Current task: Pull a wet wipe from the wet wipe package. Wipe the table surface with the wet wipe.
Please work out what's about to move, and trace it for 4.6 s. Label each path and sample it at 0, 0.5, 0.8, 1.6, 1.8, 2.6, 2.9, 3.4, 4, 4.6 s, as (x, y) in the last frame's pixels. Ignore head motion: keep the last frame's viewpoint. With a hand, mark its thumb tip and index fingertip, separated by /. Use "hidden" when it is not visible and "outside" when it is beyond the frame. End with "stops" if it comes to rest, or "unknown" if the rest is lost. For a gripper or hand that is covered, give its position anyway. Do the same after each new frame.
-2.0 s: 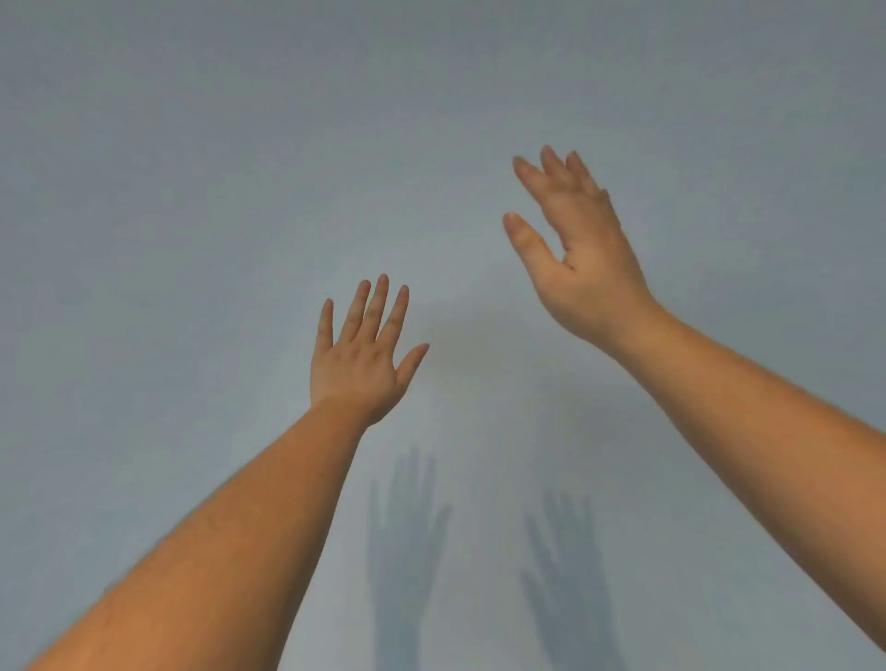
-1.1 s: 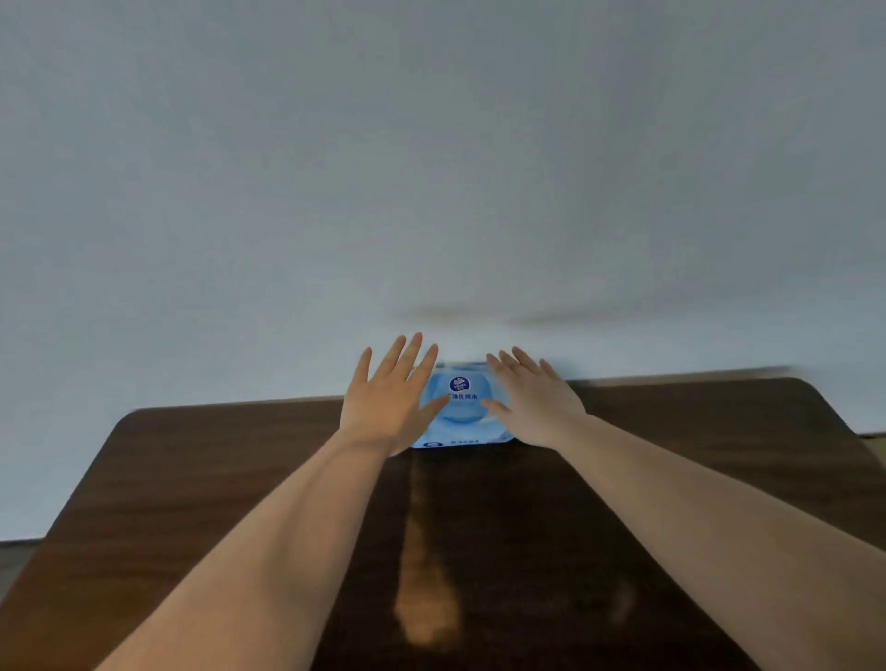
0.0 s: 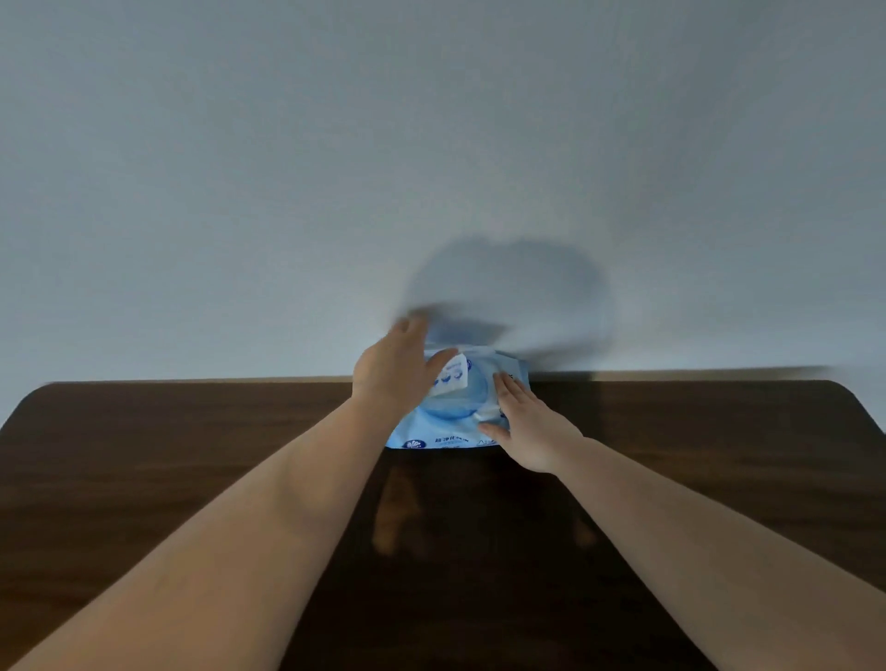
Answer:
white wet wipe: hidden hidden (444, 383) (452, 365) (458, 356) (402, 373) (329, 397) (221, 437) (162, 511) (117, 516)
left hand: (451, 343)/(420, 328) (432, 367)/(428, 370) (392, 374)/(377, 396) (400, 369)/(390, 374) (413, 351)/(399, 339) (355, 375)/(366, 379) (297, 388)/(306, 388) (162, 408)/(174, 404) (106, 522)/(109, 511) (42, 627)/outside
right hand: (477, 421)/(495, 368) (489, 390)/(492, 383) (447, 384)/(445, 368) (478, 352)/(480, 359) (483, 338)/(487, 344) (461, 346)/(463, 366) (452, 378)/(432, 358) (257, 451)/(262, 416) (198, 523)/(189, 495) (69, 560)/(99, 494)

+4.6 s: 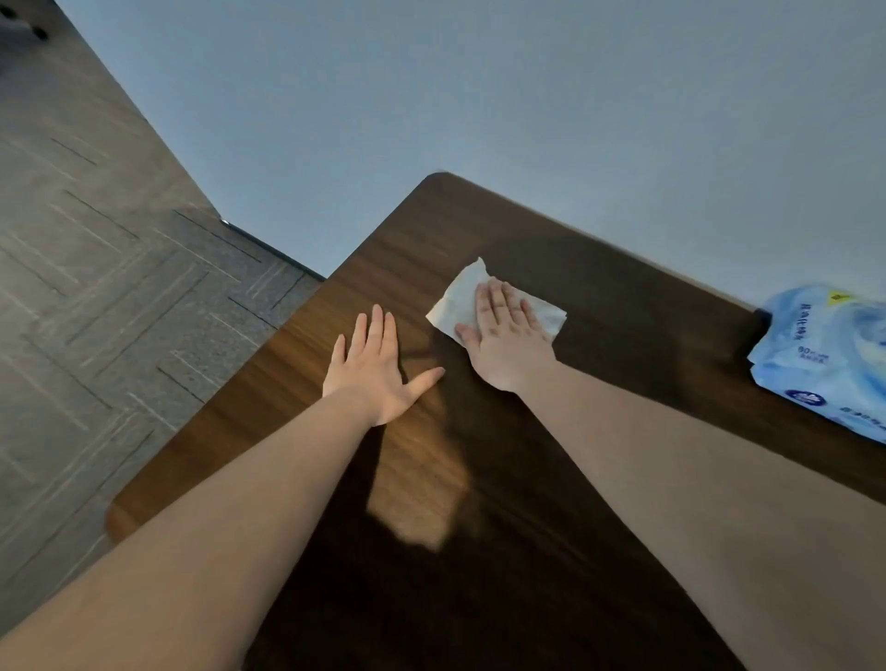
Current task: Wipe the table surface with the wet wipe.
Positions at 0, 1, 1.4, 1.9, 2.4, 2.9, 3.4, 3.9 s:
white wet wipe: (494, 307) (651, 381) outside outside outside (882, 508) (569, 350) (457, 303)
left hand: (443, 359)/(392, 307) (559, 418)/(527, 352) outside/(863, 486) outside outside (745, 526)/(697, 430) (522, 463)/(473, 381) (515, 457)/(471, 375)
right hand: (459, 321)/(482, 283) (613, 392)/(636, 348) outside outside outside (835, 502)/(869, 465) (536, 368)/(558, 325) (425, 318)/(439, 276)

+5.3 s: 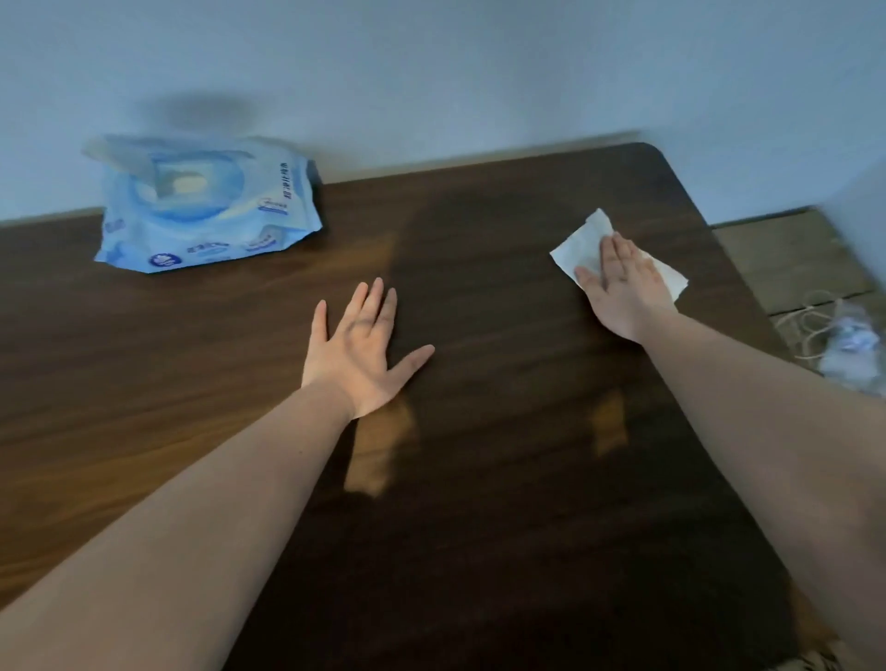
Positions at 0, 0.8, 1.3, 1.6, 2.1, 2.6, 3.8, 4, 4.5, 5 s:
white wet wipe: (617, 261) (544, 349) (142, 459) outside outside outside (682, 352) (692, 353) (549, 381) (170, 450)
left hand: (429, 344)/(394, 286) (353, 393)/(317, 328) outside outside outside outside (480, 462)/(428, 376) (481, 466)/(430, 377) (401, 482)/(353, 395) outside
right hand: (581, 265)/(608, 236) (506, 364)/(533, 318) (88, 507)/(120, 427) outside outside outside (646, 357)/(670, 319) (653, 358)/(678, 321) (511, 399)/(533, 348) (120, 499)/(150, 421)

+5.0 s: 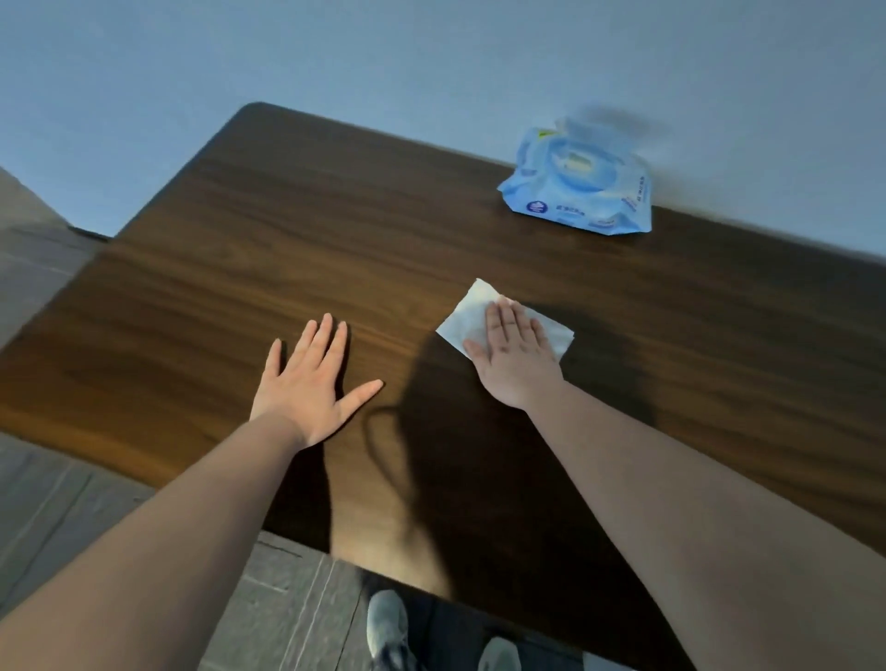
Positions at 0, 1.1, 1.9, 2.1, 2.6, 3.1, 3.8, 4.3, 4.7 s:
white wet wipe: (504, 325) (211, 299) (605, 416) (752, 470) outside (865, 554) (370, 386) (198, 342) (233, 367)
left hand: (377, 379)/(342, 318) (207, 376)/(141, 320) (482, 447)/(460, 378) (575, 481)/(547, 401) (639, 503)/(608, 424) (636, 503)/(609, 424) (227, 439)/(180, 364) (184, 438)/(123, 365) (185, 439)/(130, 367)
right hand: (470, 337)/(493, 302) (172, 320)/(187, 275) (568, 425)/(592, 381) (712, 469)/(740, 433) outside (817, 527)/(868, 515) (327, 399)/(366, 354) (152, 368)/(182, 319) (195, 393)/(215, 338)

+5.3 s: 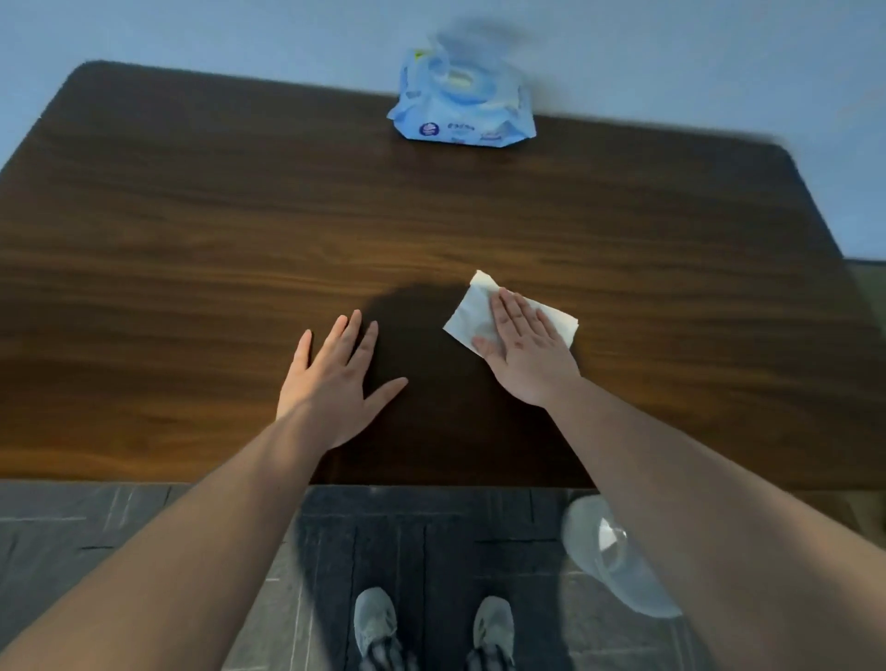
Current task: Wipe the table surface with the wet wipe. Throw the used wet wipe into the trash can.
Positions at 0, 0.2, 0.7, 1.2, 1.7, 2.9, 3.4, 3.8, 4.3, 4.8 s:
white wet wipe: (509, 320) (630, 333) (822, 390) (722, 396) (393, 346) (288, 399) (650, 412) (823, 439) outside (791, 555)
left hand: (404, 371)/(375, 313) (507, 370)/(480, 309) (625, 380)/(597, 316) (594, 386)/(564, 312) (262, 426)/(203, 348) (205, 436)/(141, 354) (519, 422)/(488, 336) (731, 438)/(710, 362) (873, 453)/(856, 389) outside
right hand: (477, 334)/(493, 293) (597, 340)/(618, 308) (784, 382)/(817, 364) (685, 391)/(714, 365) (355, 362)/(378, 316) (251, 434)/(256, 369) (619, 425)/(633, 375) (786, 438)/(810, 405) outside (808, 569)/(808, 548)

